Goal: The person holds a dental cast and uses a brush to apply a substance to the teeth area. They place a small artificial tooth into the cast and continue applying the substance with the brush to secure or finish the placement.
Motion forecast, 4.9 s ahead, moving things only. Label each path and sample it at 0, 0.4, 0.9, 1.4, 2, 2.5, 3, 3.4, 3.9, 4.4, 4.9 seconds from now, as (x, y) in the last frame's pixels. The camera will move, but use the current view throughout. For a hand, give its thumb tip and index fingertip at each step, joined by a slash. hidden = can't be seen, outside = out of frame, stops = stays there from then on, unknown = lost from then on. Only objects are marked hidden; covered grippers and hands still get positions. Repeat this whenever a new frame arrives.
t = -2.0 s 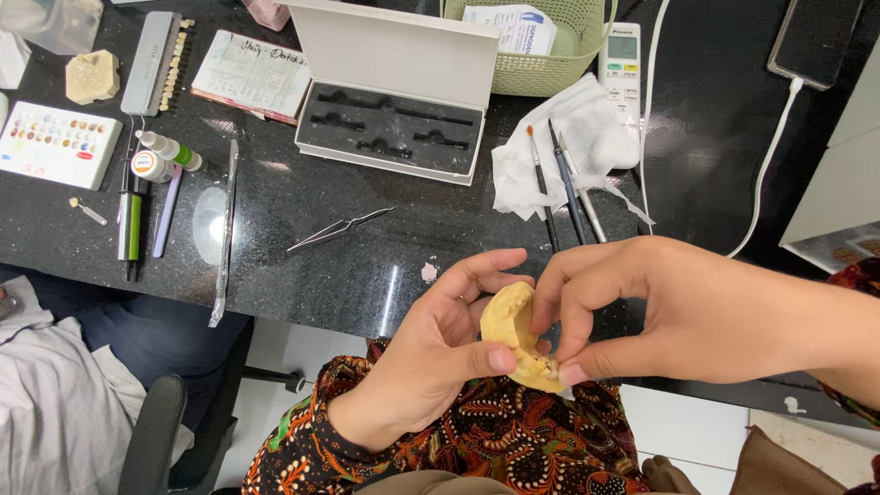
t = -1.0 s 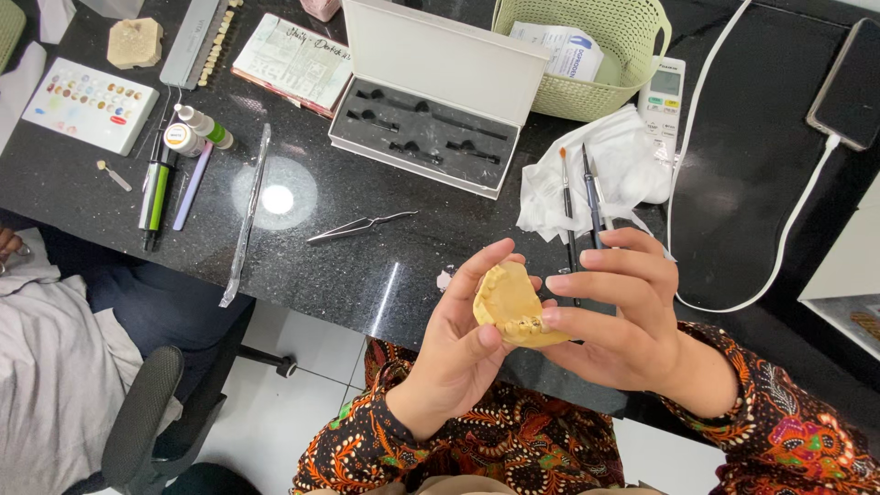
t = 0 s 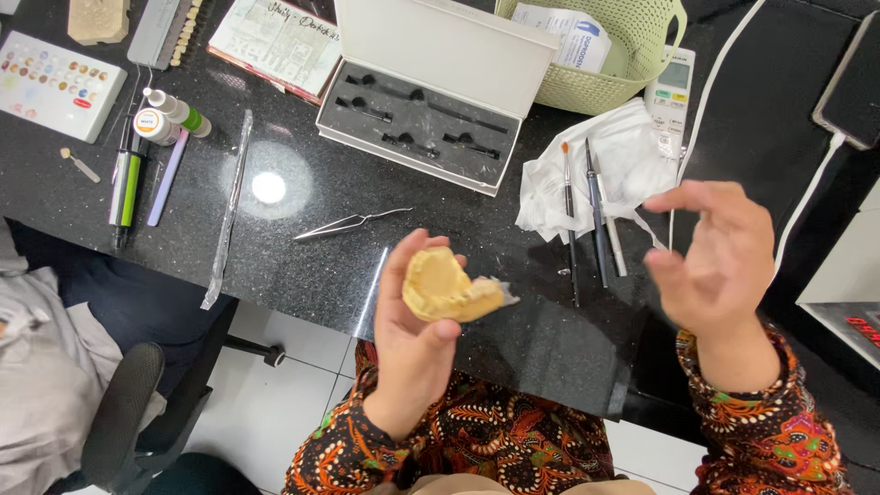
yellow dental cast: (448, 287) (346, 184) (357, 71) (350, 86) (364, 97) (380, 100) (389, 104) (389, 104) (392, 105) (474, 179) (523, 244)
dark blue-grey handled brush: (595, 209) (595, 209) (591, 182) (615, 221) (620, 247) (534, 255) (530, 253) (531, 251) (536, 252) (702, 257) (683, 319)
left hand: (455, 326)/(421, 234) (347, 218)/(316, 136) (333, 89)/(359, 29) (314, 98)/(360, 50) (329, 110)/(374, 64) (351, 114)/(388, 74) (361, 118)/(397, 80) (363, 118)/(398, 82) (365, 120)/(398, 83) (467, 211)/(480, 132) (507, 258)/(545, 215)
right hand: (631, 256)/(676, 194) (573, 244)/(583, 205) (595, 230)/(601, 187) (628, 232)/(607, 222) (631, 252)/(621, 254) (535, 260)/(539, 256) (531, 260)/(534, 255) (532, 258)/(533, 254) (540, 257)/(539, 254) (720, 284)/(700, 274) (703, 338)/(702, 328)

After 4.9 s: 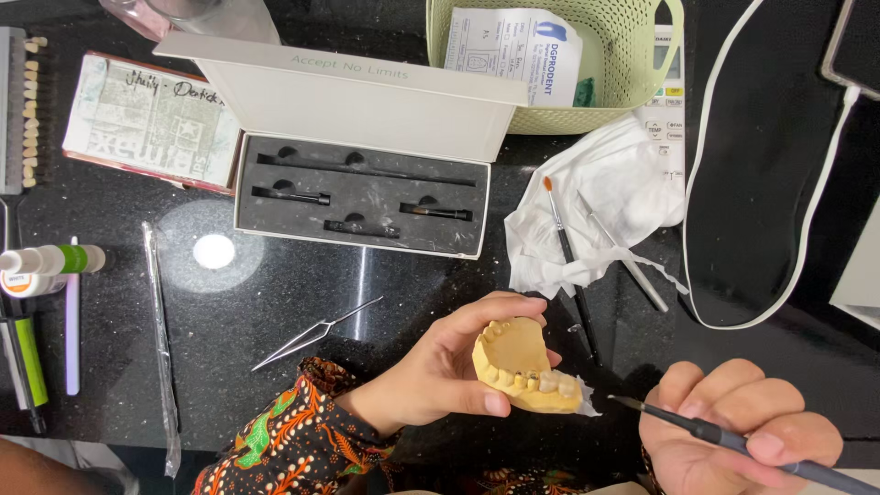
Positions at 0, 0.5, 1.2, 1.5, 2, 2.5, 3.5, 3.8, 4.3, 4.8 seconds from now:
dark blue-grey handled brush: (743, 443) (732, 448) (687, 445) (690, 449) (690, 450) (699, 458) (680, 470) stops
left hand: (509, 407)/(541, 306) (510, 410)/(544, 314) (511, 407)/(545, 315) (514, 406)/(546, 314) (515, 408)/(546, 315) (517, 411)/(548, 318) (520, 423)/(548, 322) stops
right hand: (766, 454)/(761, 432) (768, 471)/(734, 439) (707, 461)/(730, 446) (708, 462)/(730, 449) (703, 466)/(727, 448) (718, 470)/(738, 460) (692, 477)/(727, 482) (690, 479)/(728, 484) (692, 490)/(726, 483) (696, 489)/(730, 482)

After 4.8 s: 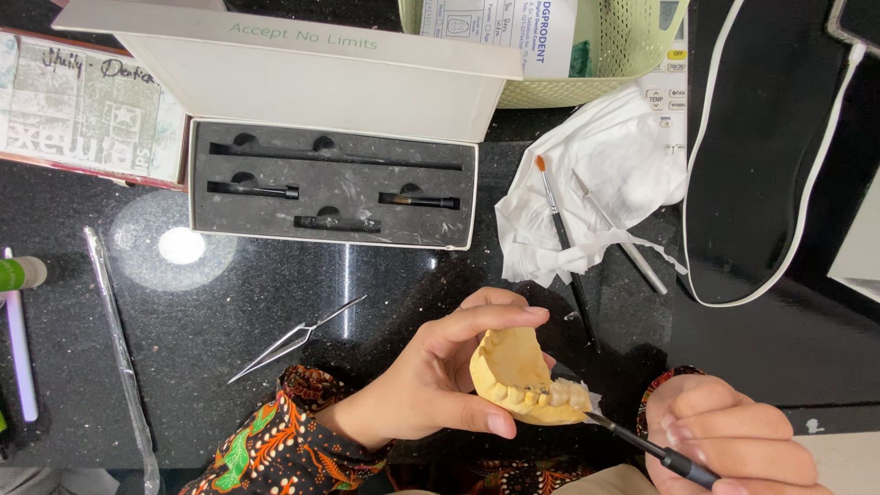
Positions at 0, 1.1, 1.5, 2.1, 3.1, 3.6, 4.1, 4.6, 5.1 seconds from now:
yellow dental cast: (523, 377) (533, 382) (532, 382) (530, 386) (502, 365) (500, 365) (505, 376) stops
dark blue-grey handled brush: (677, 461) (635, 383) (634, 383) (730, 412) (697, 392) (694, 397) (687, 395) (679, 399) (681, 399)
left hand: (511, 430)/(543, 316) (524, 436)/(549, 343) (523, 436)/(548, 345) (515, 434)/(541, 340) (509, 377)/(524, 297) (513, 360)/(523, 297) (522, 369)/(531, 312) (527, 377)/(533, 313) (528, 378)/(533, 313)
right hand: (691, 478)/(726, 469) (544, 433)/(574, 395) (543, 432)/(574, 392) (617, 473)/(729, 405) (642, 399)/(688, 384) (686, 419)/(671, 381) (678, 408)/(659, 367) (666, 418)/(653, 375) (673, 416)/(658, 377)

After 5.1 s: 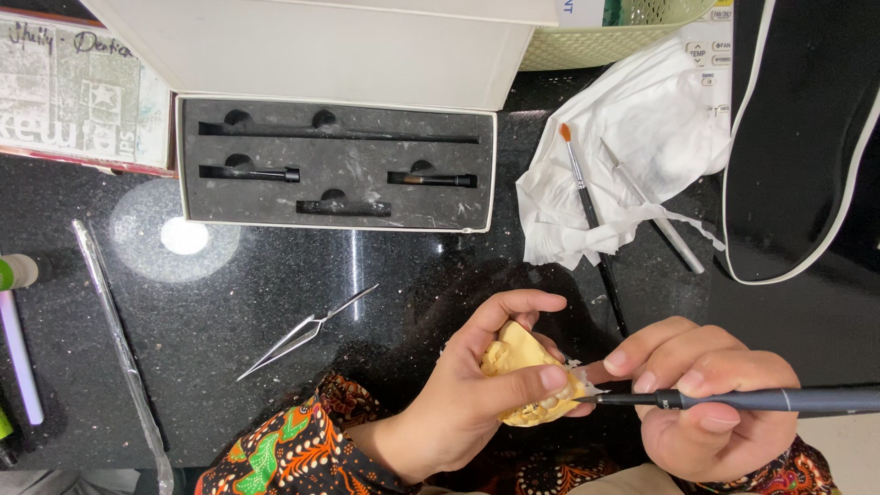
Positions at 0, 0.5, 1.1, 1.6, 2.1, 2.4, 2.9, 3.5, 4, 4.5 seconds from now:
dark blue-grey handled brush: (732, 400) (731, 405) (732, 416) (730, 416) (733, 415) (734, 416) (738, 415) (741, 415) (741, 412) (742, 438)
right hand: (725, 420)/(701, 374) (722, 422)/(699, 375) (718, 426)/(696, 376) (723, 428)/(702, 379) (728, 416)/(710, 375) (719, 416)/(705, 376) (734, 420)/(710, 377) (740, 420)/(713, 375) (736, 420)/(712, 376) (740, 448)/(722, 401)

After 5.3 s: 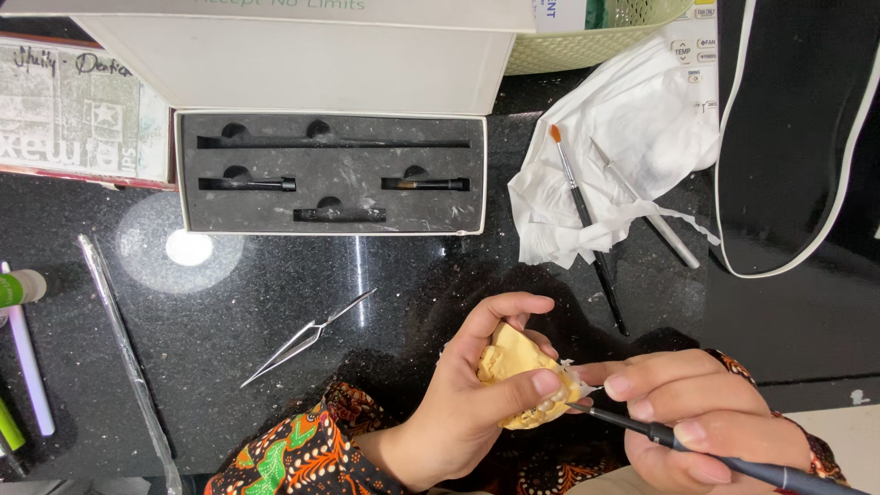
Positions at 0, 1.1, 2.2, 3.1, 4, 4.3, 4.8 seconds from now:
yellow dental cast: (524, 377) (524, 374) (488, 354) (354, 242) (312, 259) (254, 281) (48, 376)
dark blue-grey handled brush: (726, 456) (725, 439) (742, 382) (604, 368) outside outside outside
left hand: (551, 381)/(544, 308) (552, 378)/(546, 306) (489, 362)/(493, 262) (303, 239)/(309, 138) (257, 259)/(261, 170) (200, 290)/(184, 205) (11, 396)/outside
right hand: (716, 448)/(708, 419) (718, 439)/(707, 399) (762, 396)/(741, 357) (515, 361)/(510, 344) outside outside outside

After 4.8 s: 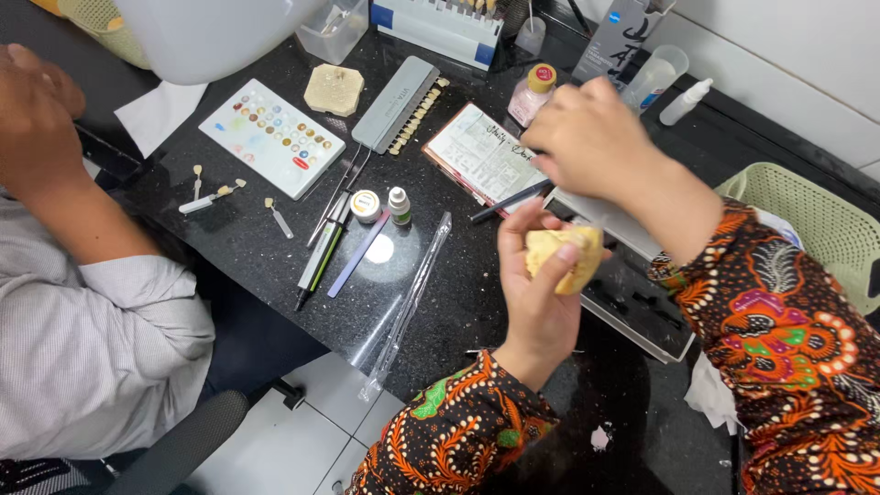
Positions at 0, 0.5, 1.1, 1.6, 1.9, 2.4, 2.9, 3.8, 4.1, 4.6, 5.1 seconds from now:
yellow dental cast: (564, 257) (530, 246) (534, 246) (537, 239) (540, 242) (535, 248) (577, 259) (601, 276) (630, 303) (640, 307) (641, 308)
dark blue-grey handled brush: (512, 201) (576, 134) (685, 21) (627, 78) (783, 46) outside outside outside (745, 468) (732, 470) (732, 472)
left hand: (570, 253)/(539, 207) (521, 237)/(495, 197) (522, 233)/(497, 204) (523, 224)/(506, 205) (528, 225)/(511, 208) (532, 233)/(512, 208) (577, 245)/(558, 212) (598, 262)/(584, 230) (635, 292)/(625, 254) (645, 296)/(632, 256) (645, 297)/(635, 257)
right hand: (542, 163)/(533, 148) (497, 199)/(502, 195) (685, 20)/(695, 14) (613, 103)/(620, 92) (768, 49)/(781, 40) outside outside outside (729, 470)/(723, 461) (709, 468)/(706, 459) (709, 468)/(704, 461)

